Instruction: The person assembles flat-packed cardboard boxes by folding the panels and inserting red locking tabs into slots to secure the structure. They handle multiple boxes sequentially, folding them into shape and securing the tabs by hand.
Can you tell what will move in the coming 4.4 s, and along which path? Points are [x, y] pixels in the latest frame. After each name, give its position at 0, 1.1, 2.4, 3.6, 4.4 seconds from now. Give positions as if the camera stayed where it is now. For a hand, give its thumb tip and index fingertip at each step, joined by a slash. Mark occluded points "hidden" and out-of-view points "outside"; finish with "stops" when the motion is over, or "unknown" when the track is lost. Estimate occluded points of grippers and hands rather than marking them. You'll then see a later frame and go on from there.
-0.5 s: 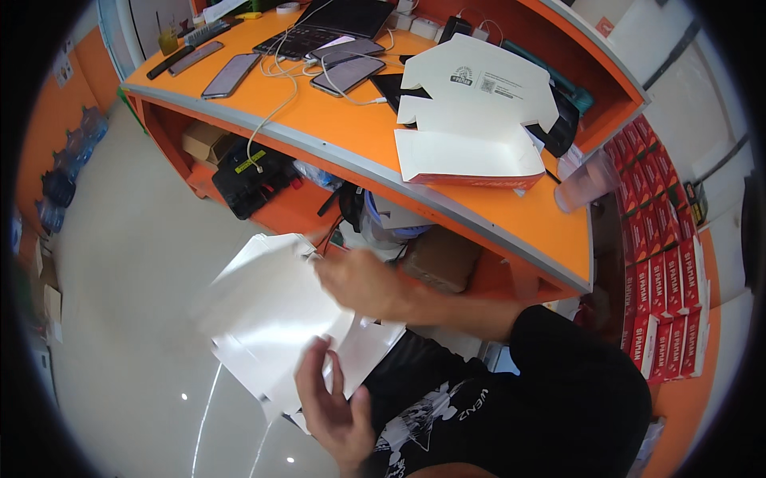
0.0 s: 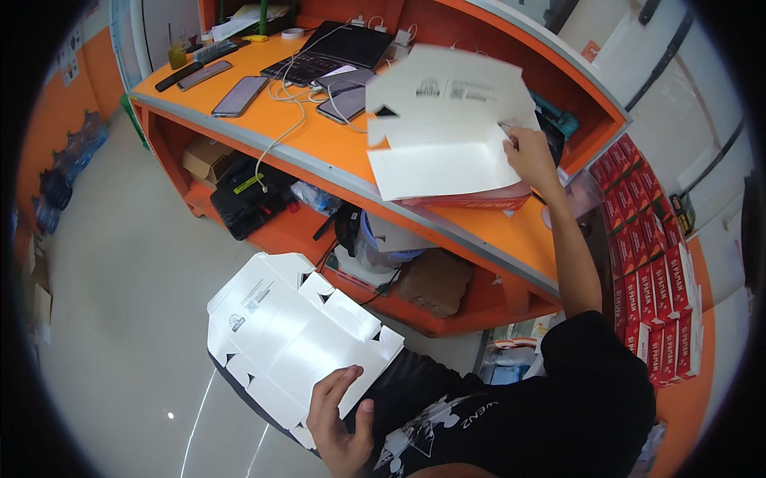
white and red cardboard box blank: [449, 125] [484, 128] [466, 144] stops
white and red cardboard box blank: [299, 341] [299, 341] [292, 343] [263, 364] [265, 360]
left hand: [367, 399]/[357, 372] [351, 384]/[333, 360] [348, 355]/[337, 340] [281, 343]/[295, 335] [303, 343]/[311, 339]
right hand: [506, 142]/[510, 136] [512, 165]/[512, 153] [361, 309]/[357, 294] [350, 358]/[339, 347] [350, 360]/[331, 350]

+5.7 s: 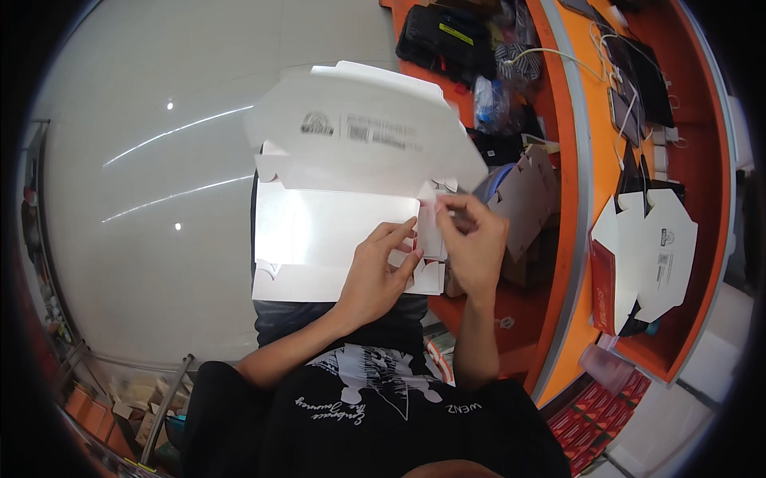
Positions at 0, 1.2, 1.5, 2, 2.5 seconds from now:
white and red cardboard box blank: [357, 185] [358, 177] [404, 196] [640, 229] [623, 246]
left hand: [420, 254]/[419, 218] [412, 252]/[409, 215] [418, 311]/[426, 264] [405, 319]/[414, 296] [404, 307]/[415, 286]
right hand: [439, 202]/[441, 195] [405, 219]/[406, 219] [488, 209]/[493, 196] [639, 282]/[644, 278] [604, 297]/[613, 299]

